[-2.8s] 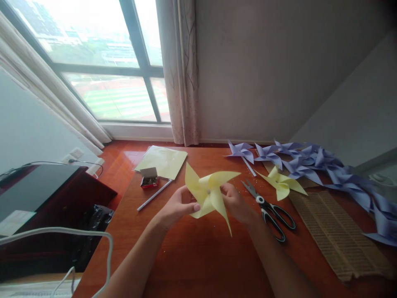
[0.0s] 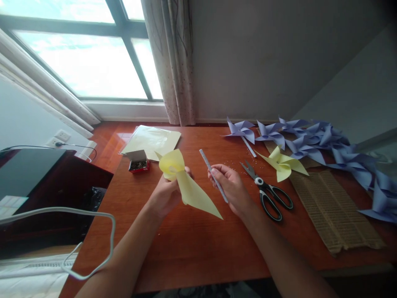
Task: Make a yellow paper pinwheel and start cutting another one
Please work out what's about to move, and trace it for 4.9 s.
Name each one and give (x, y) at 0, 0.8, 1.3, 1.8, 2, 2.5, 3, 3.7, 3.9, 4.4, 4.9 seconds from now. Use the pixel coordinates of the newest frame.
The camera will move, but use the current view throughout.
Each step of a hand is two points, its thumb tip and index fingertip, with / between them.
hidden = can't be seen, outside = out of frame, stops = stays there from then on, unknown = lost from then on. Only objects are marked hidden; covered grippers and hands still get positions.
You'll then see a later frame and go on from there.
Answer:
yellow paper pinwheel: (182, 177) (181, 177) (180, 175) (175, 172) (173, 170) (172, 171) (172, 172) (173, 172) (173, 173) (173, 173) (178, 177)
lavender rolled paper stick: (213, 175) (216, 177) (215, 178) (218, 166) (213, 167) (206, 176) (208, 176) (211, 180) (212, 181) (211, 182) (208, 189)
right hand: (210, 169)/(209, 171) (214, 164)/(209, 168) (214, 168)/(210, 165) (235, 167)/(218, 167) (214, 174)/(214, 168) (207, 173)/(203, 179) (208, 172)/(204, 176) (206, 173)/(205, 178) (206, 173)/(204, 179) (203, 178)/(201, 181) (206, 174)/(202, 185)

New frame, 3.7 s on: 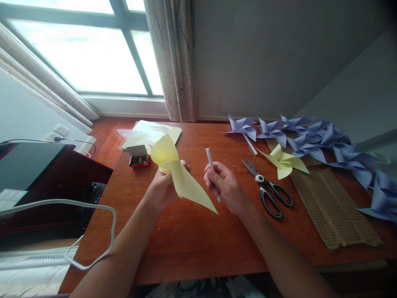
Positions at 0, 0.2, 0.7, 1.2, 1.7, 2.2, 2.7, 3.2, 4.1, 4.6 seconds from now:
yellow paper pinwheel: (174, 167) (174, 168) (174, 167) (179, 171) (182, 180) (180, 189) (180, 187) stops
lavender rolled paper stick: (213, 175) (214, 175) (213, 177) (211, 183) (205, 186) (200, 187) (200, 188) (201, 187) (200, 186) (198, 184)
left hand: (181, 170)/(179, 169) (181, 169)/(179, 169) (181, 170)/(179, 169) (183, 171)/(180, 173) (183, 177)/(179, 178) (179, 179)/(179, 184) (179, 182)/(179, 183) (176, 181)/(177, 182) (179, 179)/(178, 182) (182, 178)/(180, 181)
right hand: (208, 168)/(206, 173) (208, 168)/(205, 175) (204, 174)/(202, 177) (207, 169)/(203, 181) (203, 176)/(198, 187) (201, 182)/(198, 192) (201, 184)/(200, 194) (204, 182)/(202, 194) (203, 184)/(199, 193) (203, 186)/(198, 194)

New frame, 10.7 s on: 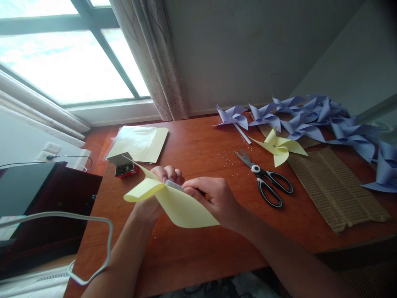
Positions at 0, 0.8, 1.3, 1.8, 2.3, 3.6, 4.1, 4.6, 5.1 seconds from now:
left hand: (161, 186)/(163, 187) (166, 181)/(166, 181) (164, 181)/(165, 183) (163, 180)/(163, 184) (161, 182)/(162, 185) (160, 186)/(161, 187) (156, 187)/(161, 190) (152, 187)/(161, 190) (157, 190)/(161, 190)

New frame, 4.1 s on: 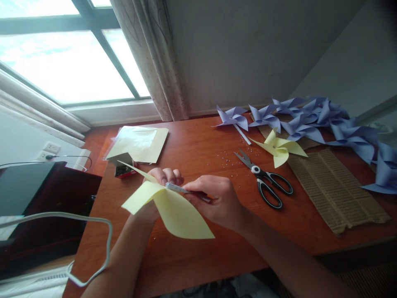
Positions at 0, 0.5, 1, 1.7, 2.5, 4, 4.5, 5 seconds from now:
yellow paper pinwheel: (161, 199) (160, 201) (160, 200) (161, 219) (167, 231) (170, 230) (172, 226) (181, 197)
lavender rolled paper stick: (182, 190) (181, 192) (182, 192) (178, 192) (187, 200) (192, 203) (191, 205) (196, 208)
left hand: (156, 188)/(161, 191) (152, 188)/(161, 191) (157, 190)/(161, 191) (144, 202)/(159, 199) (162, 227)/(172, 217) (168, 223)/(176, 216) (172, 220)/(179, 216) (182, 199)/(179, 191)
right hand: (184, 198)/(181, 197) (184, 199)/(180, 199) (183, 198)/(179, 196) (184, 195)/(177, 201) (188, 200)/(182, 199) (195, 203)/(188, 200) (194, 203)/(183, 201) (194, 195)/(188, 193)

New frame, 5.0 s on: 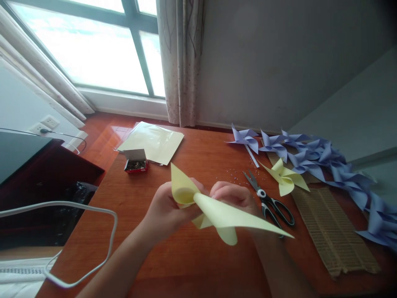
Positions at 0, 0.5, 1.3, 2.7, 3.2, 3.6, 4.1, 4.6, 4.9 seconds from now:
yellow paper pinwheel: (208, 207) (209, 184) (213, 176) (217, 174) (218, 170) (216, 169) (218, 170) (244, 159) (240, 158)
lavender rolled paper stick: (219, 222) (219, 226) (222, 214) (222, 220) (221, 206) (222, 209) (222, 212) (231, 191) (228, 192)
left hand: (210, 209)/(207, 201) (202, 185)/(199, 168) (198, 200)/(214, 176) (210, 230)/(211, 176) (210, 226)/(210, 175) (210, 222)/(209, 174) (212, 214)/(211, 174) (223, 209)/(220, 211) (221, 211)/(221, 216)
right hand: (220, 208)/(213, 204) (214, 194)/(210, 189) (218, 182)/(212, 178) (217, 186)/(212, 184) (217, 183)/(211, 180) (218, 182)/(211, 180) (222, 180)/(214, 176) (242, 170)/(238, 168) (242, 171)/(236, 166)

